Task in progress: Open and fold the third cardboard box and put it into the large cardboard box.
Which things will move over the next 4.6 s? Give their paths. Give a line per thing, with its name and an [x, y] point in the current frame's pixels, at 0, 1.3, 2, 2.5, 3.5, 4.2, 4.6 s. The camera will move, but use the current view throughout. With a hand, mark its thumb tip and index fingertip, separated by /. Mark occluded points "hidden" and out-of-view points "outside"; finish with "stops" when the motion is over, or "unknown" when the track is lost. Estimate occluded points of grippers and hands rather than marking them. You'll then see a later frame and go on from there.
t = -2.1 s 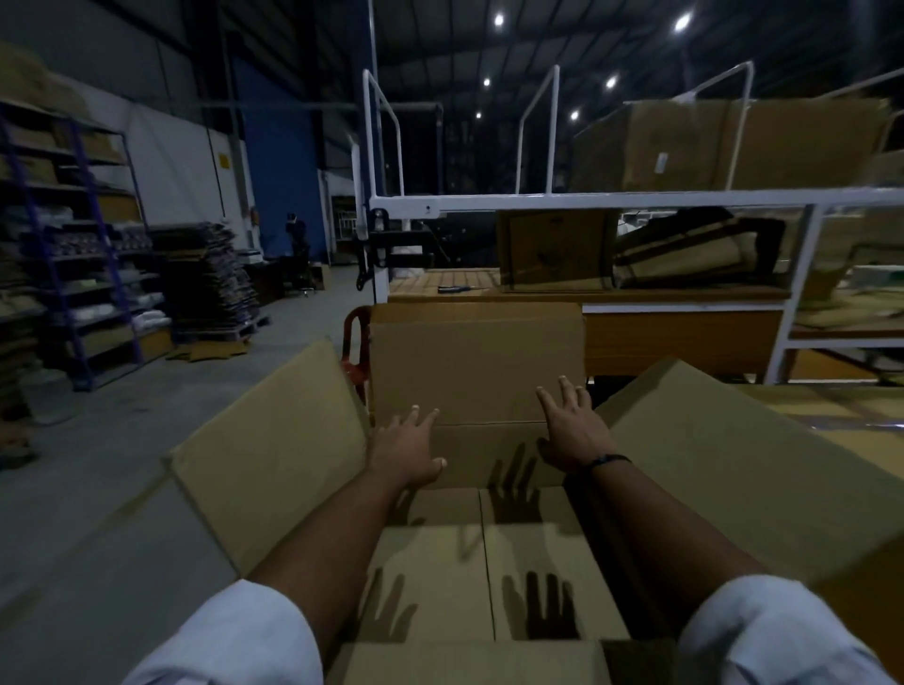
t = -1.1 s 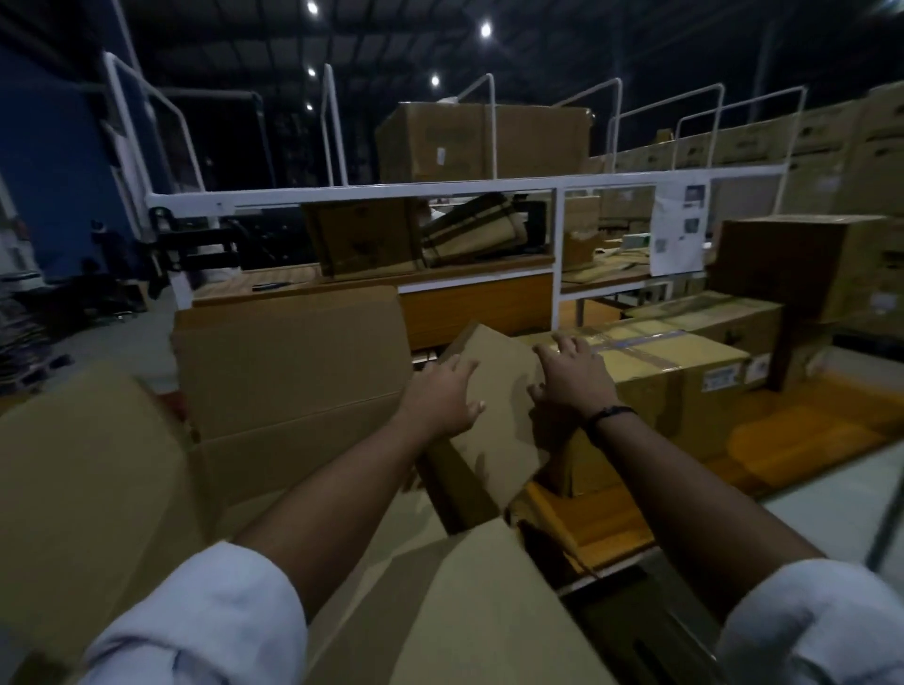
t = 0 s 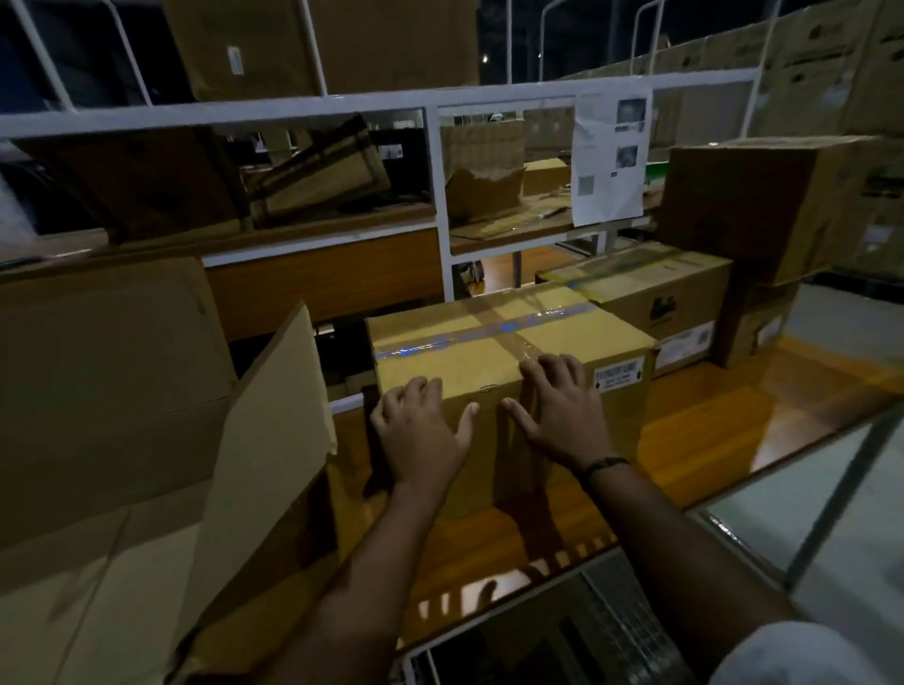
yellow taped cardboard box: [511, 388] [520, 359] [539, 372] [544, 377] [540, 328] [549, 352] [548, 379]
left hand: [472, 407]/[437, 385] [468, 405]/[434, 383] [488, 413]/[445, 393] [480, 456]/[398, 464] [440, 371]/[390, 361] [413, 392]/[392, 398] [441, 438]/[388, 454]
right hand: [507, 402]/[524, 367] [530, 392]/[537, 357] [573, 411]/[571, 358] [620, 411]/[652, 349] [616, 313]/[623, 292] [641, 320]/[633, 297] [635, 370]/[659, 321]

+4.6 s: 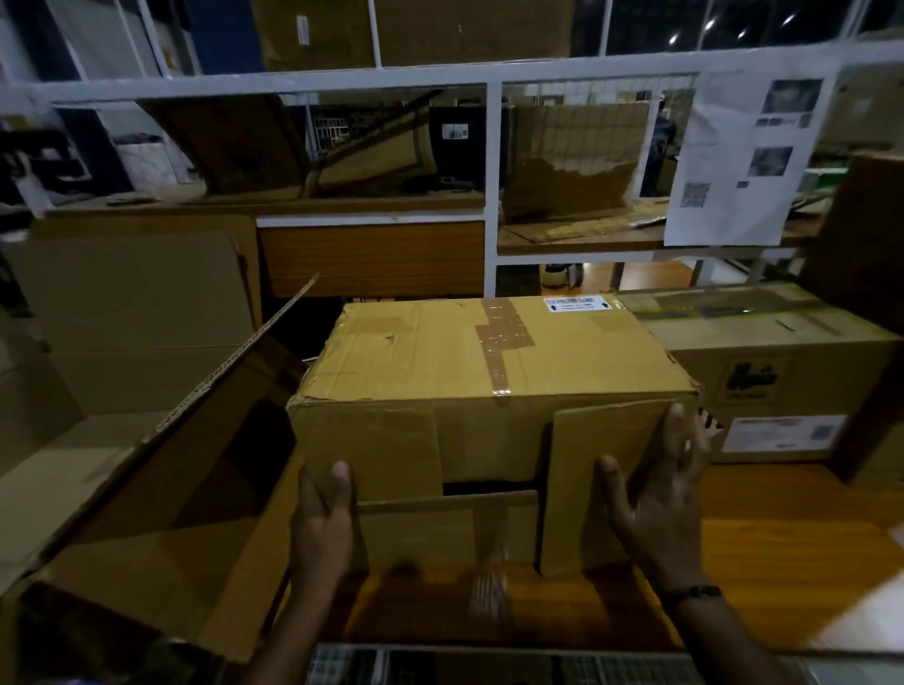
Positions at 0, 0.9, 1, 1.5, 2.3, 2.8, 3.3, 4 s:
yellow taped cardboard box: [492, 431] [488, 459] [491, 459] [489, 458] [485, 440] [487, 413] [491, 420] [495, 427]
left hand: [340, 457]/[311, 451] [415, 392]/[380, 371] [437, 389]/[405, 364] [457, 383]/[451, 372] [464, 365]/[450, 358] [469, 315]/[449, 297] [496, 391]/[482, 424] [500, 450]/[494, 407]
right hand: [608, 458]/[675, 403] [530, 394]/[544, 375] [507, 402]/[511, 385] [511, 399]/[537, 361] [545, 394]/[562, 379] [520, 352]/[548, 286] [493, 397]/[519, 417] [488, 458]/[491, 417]

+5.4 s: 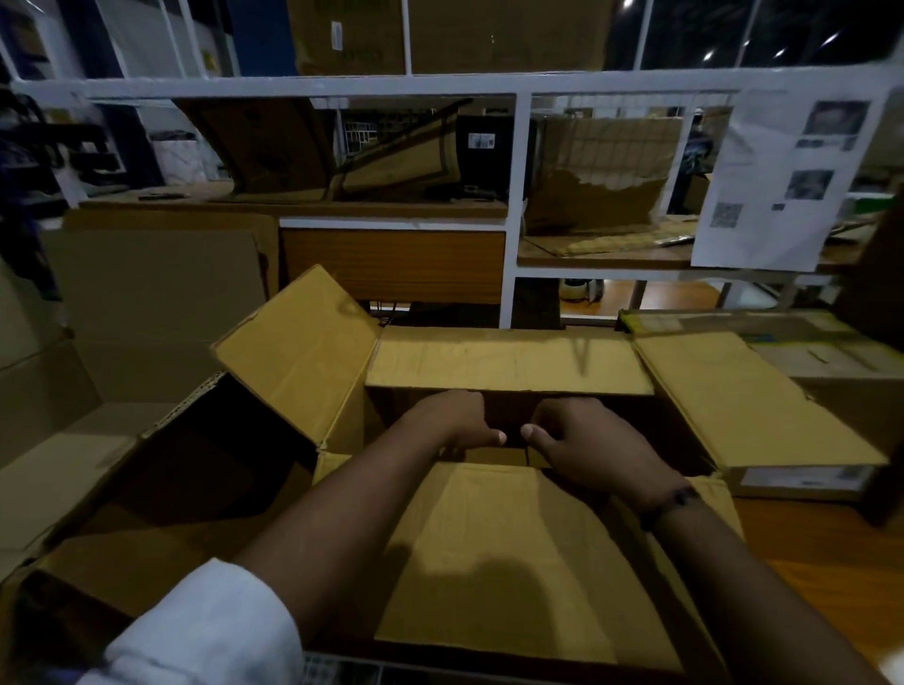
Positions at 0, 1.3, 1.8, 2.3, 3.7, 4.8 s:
yellow taped cardboard box: [511, 459] [509, 426] [511, 426] [508, 447] [504, 448] [509, 443]
left hand: [503, 438]/[482, 423] [488, 371]/[470, 322] [488, 367]/[468, 322] [522, 407]/[513, 398] [457, 424]/[458, 395] [425, 499]/[381, 440]
right hand: [521, 427]/[528, 428] [538, 371]/[545, 317] [534, 371]/[546, 317] [522, 399]/[527, 371] [601, 439]/[659, 356] [610, 501]/[664, 445]

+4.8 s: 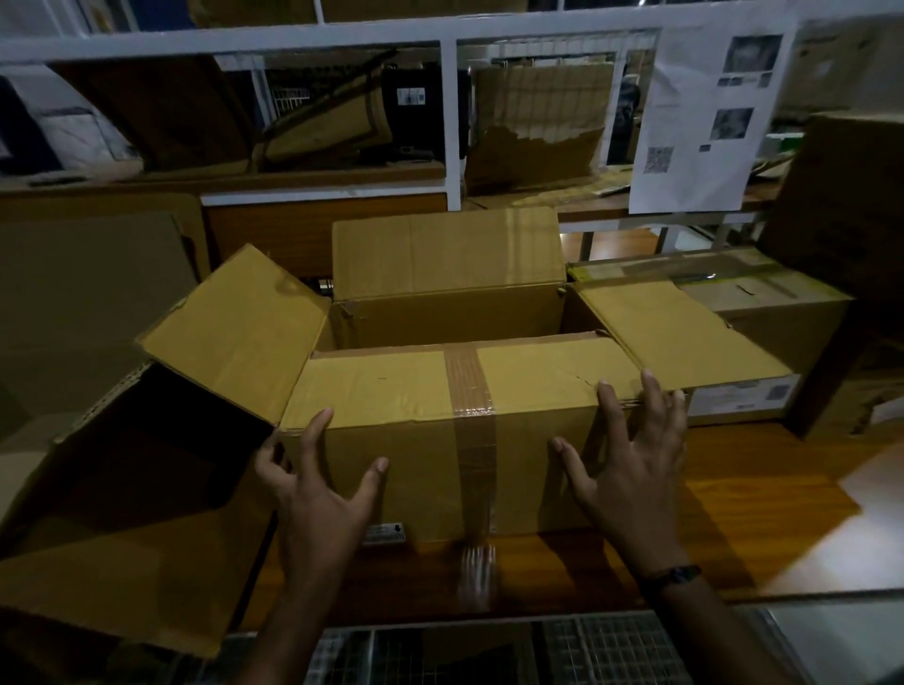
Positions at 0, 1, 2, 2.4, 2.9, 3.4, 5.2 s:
yellow taped cardboard box: [463, 403] [469, 394] [493, 385] [489, 393] [504, 406] [517, 333] outside
left hand: [386, 468]/[334, 415] [392, 459]/[338, 396] [405, 419]/[353, 344] [404, 459]/[351, 383] [405, 469]/[353, 374] [367, 390]/[319, 257] outside
right hand: [563, 445]/[609, 386] [547, 450]/[586, 373] [587, 400]/[617, 335] [581, 433]/[601, 357] [609, 432]/[635, 366] [668, 340]/[697, 267] outside

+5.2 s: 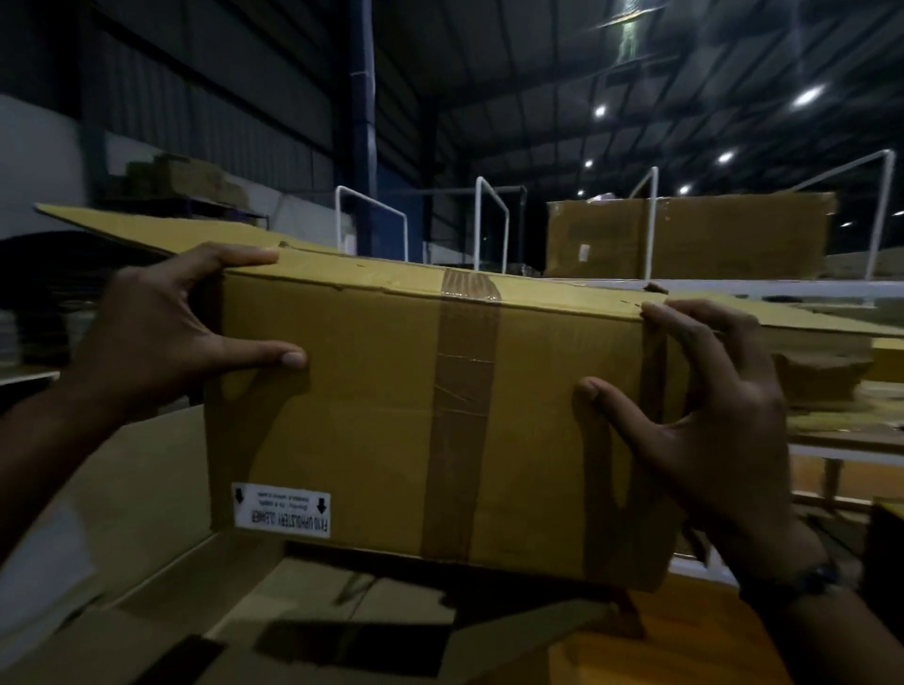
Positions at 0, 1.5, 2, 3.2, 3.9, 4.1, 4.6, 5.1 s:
yellow taped cardboard box: [445, 410] [265, 517] [264, 534] [251, 547] [243, 552] [241, 563] [266, 562] [279, 560]
left hand: [291, 367]/[279, 256] [171, 543]/[183, 469] [154, 575]/[177, 522] [283, 428]/[254, 452] [245, 548]/[218, 562] [239, 541]/[215, 567] [257, 544]/[250, 558] [238, 496]/[215, 468]
right hand: [595, 384]/[650, 302] [331, 563]/[367, 516] [345, 563]/[376, 541] [253, 465]/[314, 464] [216, 558]/[266, 560] [235, 547]/[254, 589] [271, 540]/[283, 590] [275, 539]/[287, 592]

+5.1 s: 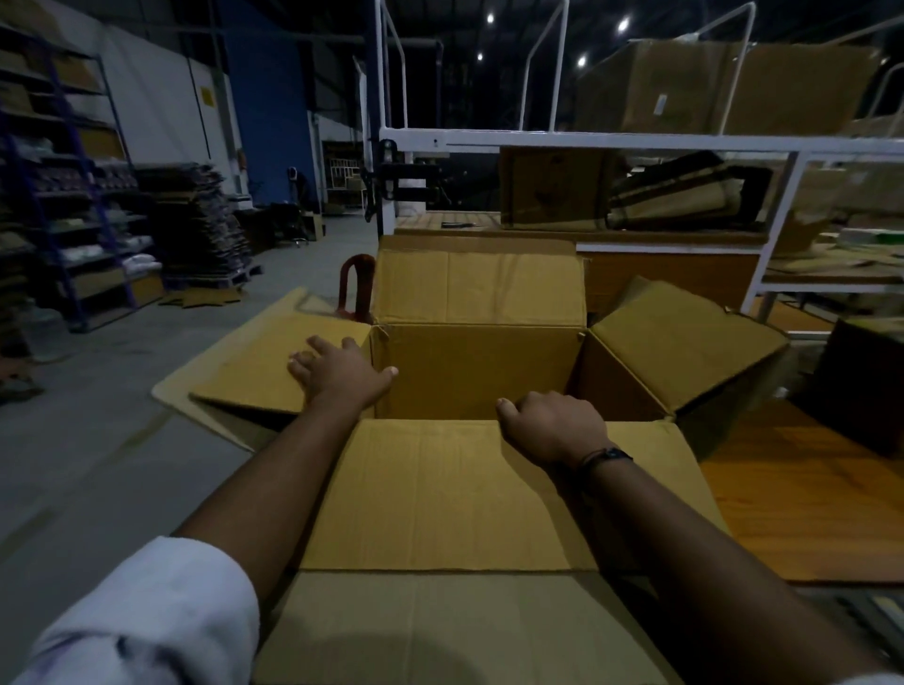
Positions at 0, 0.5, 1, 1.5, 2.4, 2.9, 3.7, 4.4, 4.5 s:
left hand: [393, 371]/[343, 349] [465, 377]/[436, 368] [479, 385]/[454, 385] [485, 387]/[462, 385] [493, 402]/[478, 405] [467, 349]/[454, 313] [462, 357]/[449, 309] [459, 352]/[443, 315] [455, 350]/[436, 317]
right hand: [499, 394]/[525, 436] [501, 394]/[525, 433] [554, 369]/[596, 358] [562, 380]/[618, 369] [478, 345]/[498, 321] [487, 345]/[509, 312] [498, 354]/[516, 309] [514, 354]/[524, 317] [524, 350]/[535, 316]

